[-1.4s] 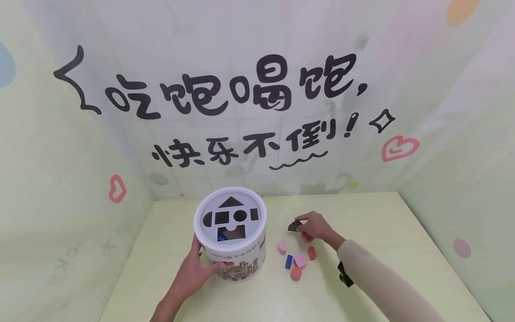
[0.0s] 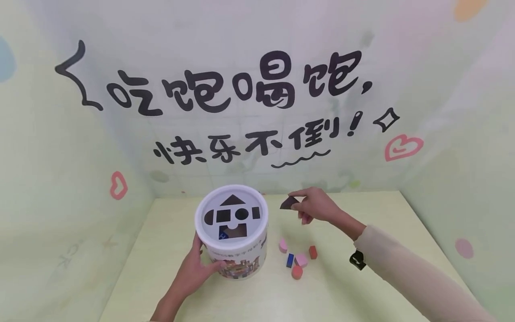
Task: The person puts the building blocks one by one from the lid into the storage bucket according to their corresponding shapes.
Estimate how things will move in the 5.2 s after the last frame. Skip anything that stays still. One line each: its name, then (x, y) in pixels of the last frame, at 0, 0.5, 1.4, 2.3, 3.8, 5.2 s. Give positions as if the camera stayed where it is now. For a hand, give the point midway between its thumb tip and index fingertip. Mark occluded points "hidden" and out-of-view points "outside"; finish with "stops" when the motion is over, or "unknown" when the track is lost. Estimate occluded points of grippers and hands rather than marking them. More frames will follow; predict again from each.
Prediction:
dark brown triangular block: (289, 203) (279, 198) (252, 199) (238, 197) hidden hidden
right hand: (282, 202) (272, 197) (246, 197) (233, 197) (229, 198) (262, 194)

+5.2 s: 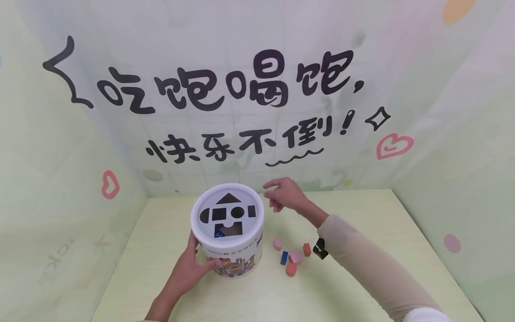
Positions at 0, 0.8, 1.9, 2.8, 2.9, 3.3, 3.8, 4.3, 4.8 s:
pink semicircular block: (277, 242) (277, 242) (277, 242) (279, 239) (279, 237) (277, 233) (276, 228) (275, 220) (274, 205)
right hand: (256, 192) (268, 224) (269, 242) (271, 242) (271, 241) (268, 237) (267, 233) (266, 226) (264, 212)

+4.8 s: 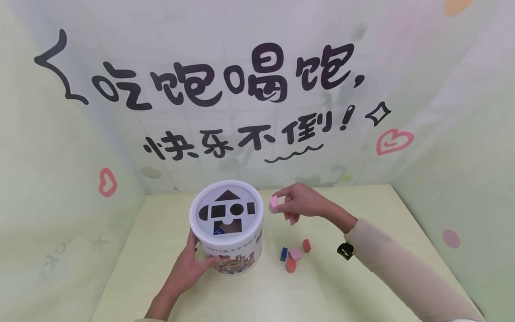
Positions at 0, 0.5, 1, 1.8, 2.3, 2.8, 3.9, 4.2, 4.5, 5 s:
pink semicircular block: (274, 202) (263, 197) (240, 198) (214, 205) (206, 206) hidden hidden hidden hidden hidden
right hand: (264, 209) (253, 203) (231, 208) (206, 214) (201, 215) (204, 206) (258, 200) (271, 203) (278, 208) (289, 225)

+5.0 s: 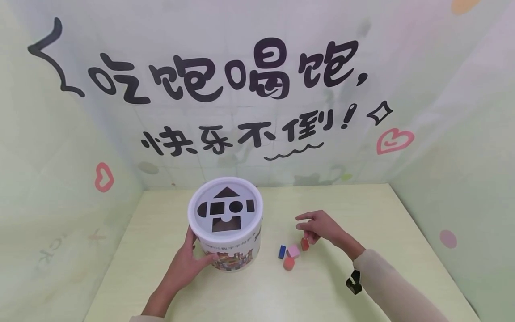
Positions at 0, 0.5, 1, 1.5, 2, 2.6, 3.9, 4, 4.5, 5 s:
red rectangular block: (305, 244) (305, 244) (305, 243) (304, 242) (302, 236) (290, 230) (272, 206) (269, 205) (257, 201) (250, 201)
right hand: (288, 223) (295, 239) (296, 245) (295, 244) (292, 238) (280, 232) (261, 210) (258, 208) (246, 204) (240, 208)

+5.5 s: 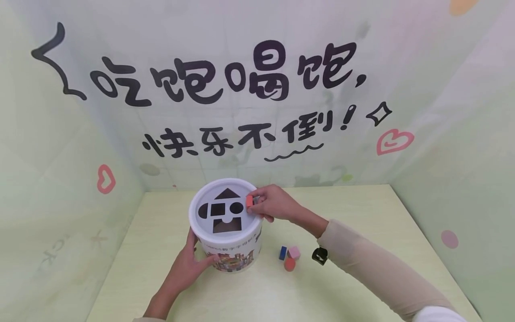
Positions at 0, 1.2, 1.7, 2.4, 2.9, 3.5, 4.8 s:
blue rectangular block: (282, 253) (282, 253) (282, 253) (282, 253) (283, 251) (282, 240) (267, 216)
right hand: (241, 210) (263, 212) (266, 229) (274, 250) (274, 255) (273, 243) (260, 219)

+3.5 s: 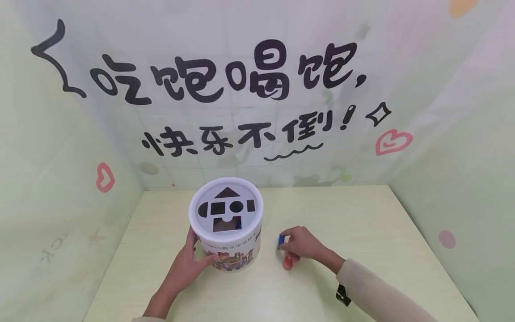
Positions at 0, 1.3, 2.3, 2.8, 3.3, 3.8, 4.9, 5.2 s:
blue rectangular block: (282, 240) (267, 215) (264, 202) (256, 199) (253, 200) hidden hidden hidden
right hand: (272, 242) (259, 218) (254, 204) (246, 202) (243, 202) (246, 202) (265, 220) (268, 228)

